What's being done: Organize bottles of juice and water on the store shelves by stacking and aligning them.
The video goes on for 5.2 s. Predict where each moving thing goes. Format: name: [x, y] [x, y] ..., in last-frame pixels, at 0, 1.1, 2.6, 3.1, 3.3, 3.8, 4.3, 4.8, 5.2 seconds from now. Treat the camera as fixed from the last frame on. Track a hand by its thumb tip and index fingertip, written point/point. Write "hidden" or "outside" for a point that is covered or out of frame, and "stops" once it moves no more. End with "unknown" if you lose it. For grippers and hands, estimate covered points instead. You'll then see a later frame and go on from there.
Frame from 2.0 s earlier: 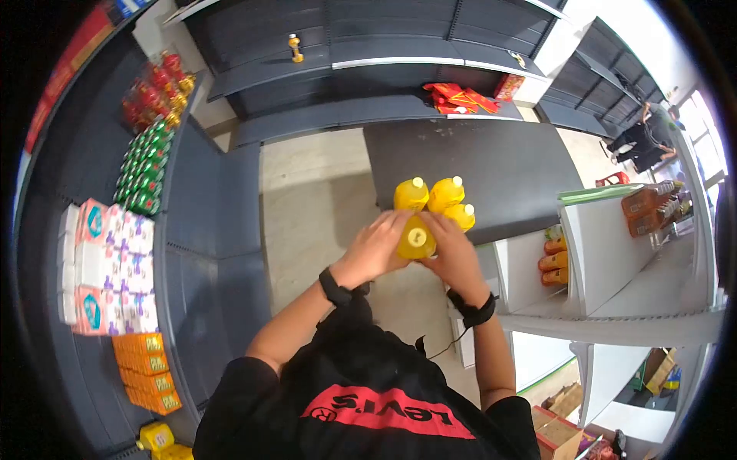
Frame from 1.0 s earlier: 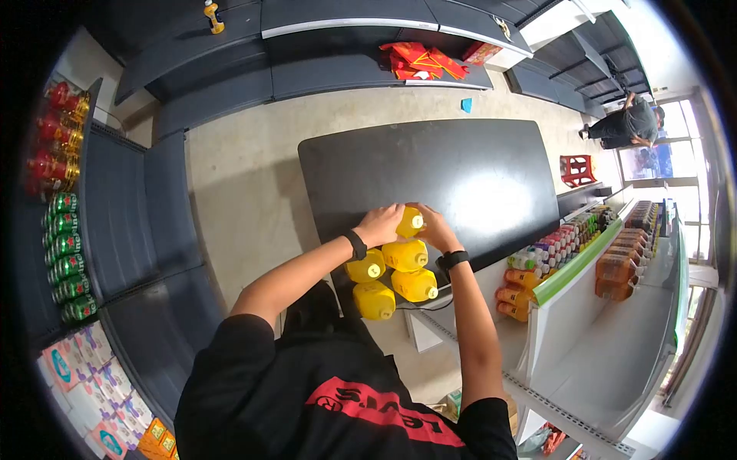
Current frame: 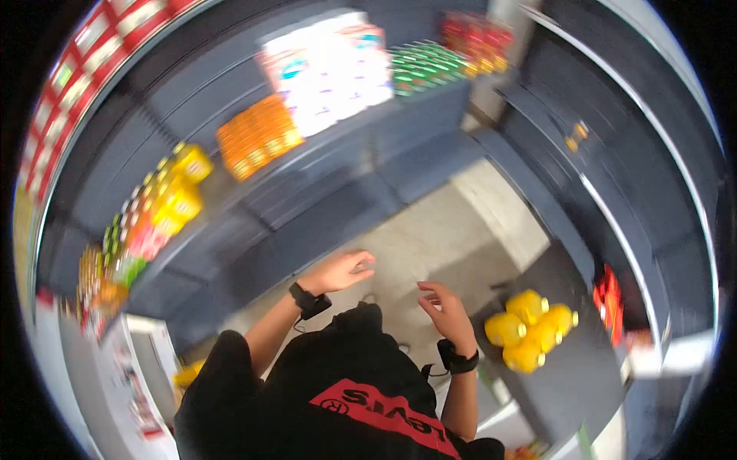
yellow juice bottle: [192, 162] [169, 159] [511, 277] [563, 281] [557, 290] [544, 291] stops
left hand: [372, 274]/[372, 262] [190, 172]/[178, 154] [494, 285]/[503, 263] [552, 288]/[563, 271] [546, 296]/[559, 283] [541, 289]/[557, 273] [398, 269]/[401, 254] [228, 226]/[226, 221] [171, 213]/[154, 193]
right hand: [420, 300]/[421, 285] [200, 167]/[191, 150] [491, 407]/[500, 397] [639, 281]/[641, 263] [602, 313]/[614, 301] [560, 313]/[569, 300] [417, 302]/[418, 281] [269, 254]/[257, 230] [187, 212]/[180, 183]

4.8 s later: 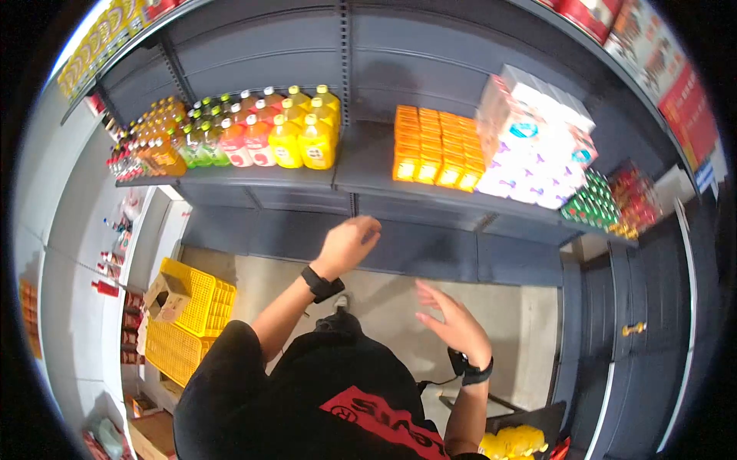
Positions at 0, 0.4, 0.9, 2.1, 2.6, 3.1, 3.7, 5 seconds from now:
yellow juice bottle: [317, 144] [317, 144] [336, 167] [516, 425] [564, 436] [545, 436] stops
left hand: [376, 238]/[376, 228] [302, 151]/[298, 116] [328, 172]/[329, 145] [515, 430]/[538, 434] [563, 438]/[579, 439] [547, 436]/[561, 440] [522, 413]/[536, 408] [281, 147]/[280, 110]
right hand: [417, 317]/[419, 282] [323, 166]/[336, 130] [343, 167]/[344, 147] [508, 433]/[537, 433] [561, 442]/[576, 444] [543, 437]/[551, 444] [534, 450]/[539, 449] [304, 173]/[313, 144]

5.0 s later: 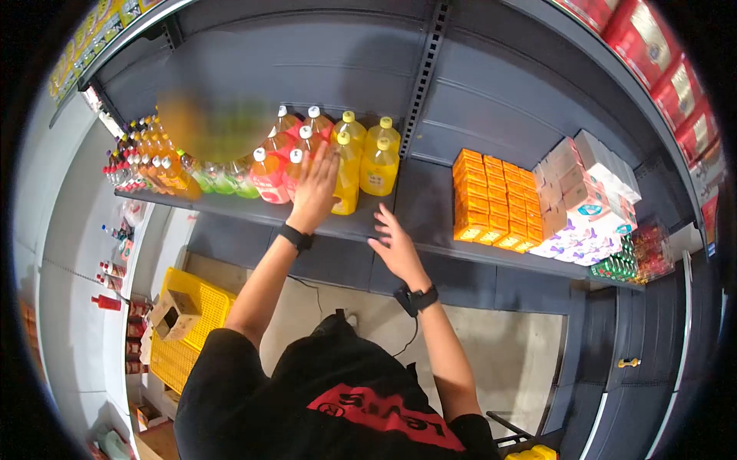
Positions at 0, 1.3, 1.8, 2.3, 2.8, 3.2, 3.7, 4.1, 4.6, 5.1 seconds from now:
yellow juice bottle: [342, 193] [478, 457] outside outside outside stops
yellow juice bottle: [379, 169] [379, 169] [379, 169] [379, 169] [379, 169] [379, 169] [379, 169] [379, 169] [379, 169] [393, 199]
left hand: [336, 198]/[339, 153] outside/[486, 450] outside outside outside outside [521, 447]/[527, 438] [501, 397]/[505, 383] [384, 184]/[386, 152] [382, 209]/[393, 174]
right hand: [370, 242]/[381, 204] outside/[492, 456] outside outside outside outside outside [511, 416]/[523, 398] [418, 236]/[428, 207] [397, 208]/[405, 181]

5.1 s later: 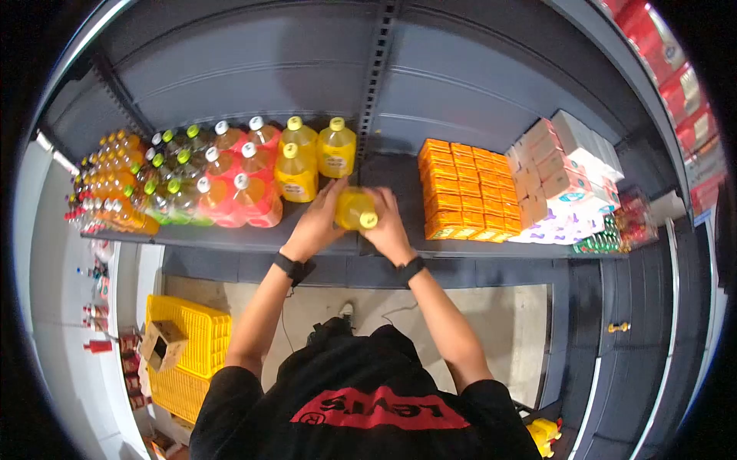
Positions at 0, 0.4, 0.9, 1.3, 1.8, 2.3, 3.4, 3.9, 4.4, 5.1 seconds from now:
yellow juice bottle: [355, 209] [440, 321] [459, 430] outside outside outside stops
yellow juice bottle: [296, 174] [296, 174] [296, 174] [296, 174] [296, 174] [296, 174] [296, 174] [296, 174] [325, 202] [481, 387]
left hand: [344, 225]/[351, 187] [434, 333]/[456, 304] [461, 439]/[483, 431] outside outside outside [488, 386]/[492, 379] [307, 171]/[302, 135] [343, 221]/[346, 202] [481, 398]/[504, 384]
right hand: [360, 221]/[365, 190] [440, 332]/[460, 307] [456, 439]/[480, 432] outside outside outside [515, 414]/[518, 412] [377, 239]/[374, 209] [333, 222]/[341, 186] [486, 405]/[508, 389]

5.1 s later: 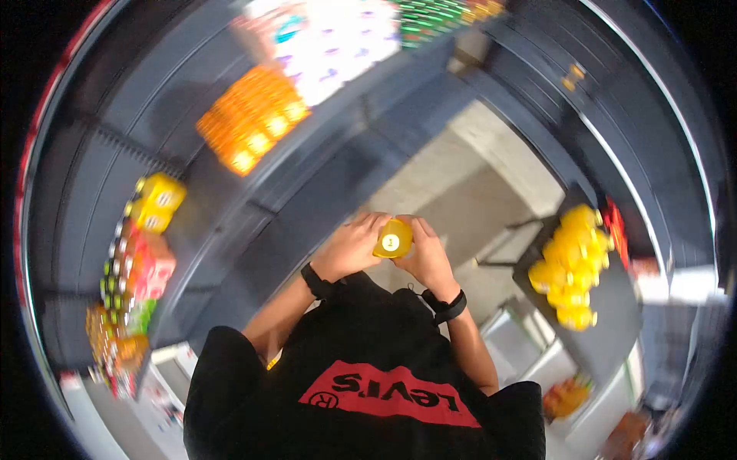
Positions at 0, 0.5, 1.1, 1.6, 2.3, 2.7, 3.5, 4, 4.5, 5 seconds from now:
yellow juice bottle: [393, 238] [545, 328] [624, 309] [594, 295] hidden hidden hidden hidden hidden [594, 298]
yellow juice bottle: [162, 192] [162, 192] [162, 192] [162, 192] [162, 192] [162, 192] [157, 189] [183, 219] [279, 308] [430, 346]
left hand: [381, 251]/[388, 217] [531, 333]/[560, 320] [616, 313]/[633, 304] [601, 299]/[600, 296] [514, 300]/[514, 286] [333, 318]/[329, 302] [155, 203]/[136, 196] [177, 230]/[163, 212] [264, 321]/[258, 292] [419, 363]/[436, 338]
right hand: [395, 254]/[398, 218] [536, 338]/[561, 321] [615, 317]/[633, 307] [593, 305]/[601, 292] [614, 293]/[620, 286] [382, 261]/[374, 242] [155, 194]/[144, 175] [179, 221]/[159, 207] [266, 320]/[256, 296] [429, 362]/[445, 340]

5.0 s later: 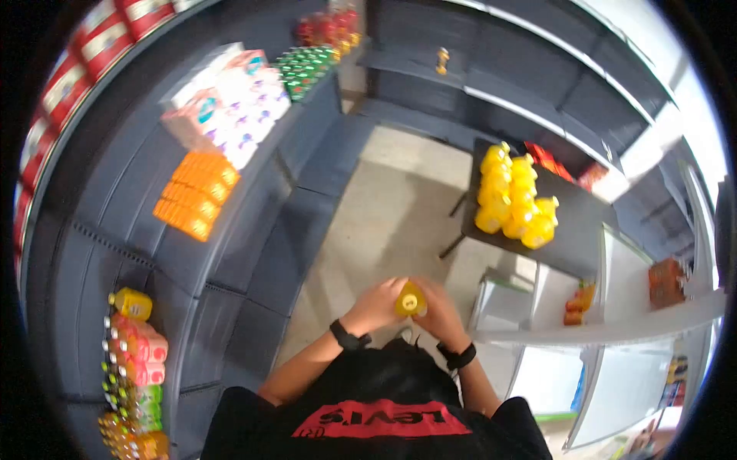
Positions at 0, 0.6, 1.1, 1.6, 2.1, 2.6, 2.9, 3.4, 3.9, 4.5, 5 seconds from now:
yellow juice bottle: [410, 300] [524, 236] [568, 180] [540, 190] [542, 194] [542, 194] hidden hidden hidden hidden hidden
yellow juice bottle: [131, 304] [131, 304] [131, 304] [131, 304] [131, 304] [131, 304] [131, 304] [131, 304] [131, 303] [198, 308] [323, 325]
left hand: [406, 314]/[407, 284] [523, 246]/[531, 217] [562, 182]/[568, 164] [554, 180]/[551, 180] [561, 198]/[559, 187] [442, 226]/[436, 218] [346, 287]/[338, 283] [179, 320]/[168, 319] [133, 308]/[119, 310] [195, 322]/[175, 298] [312, 343]/[309, 313]
right hand: [415, 311]/[414, 280] [525, 246]/[536, 216] [565, 186]/[571, 168] [546, 190]/[545, 182] [557, 196]/[556, 185] [457, 194]/[448, 186] [336, 265]/[322, 259] [178, 304]/[172, 292] [136, 309]/[123, 295] [193, 316]/[180, 293] [316, 342]/[314, 309]

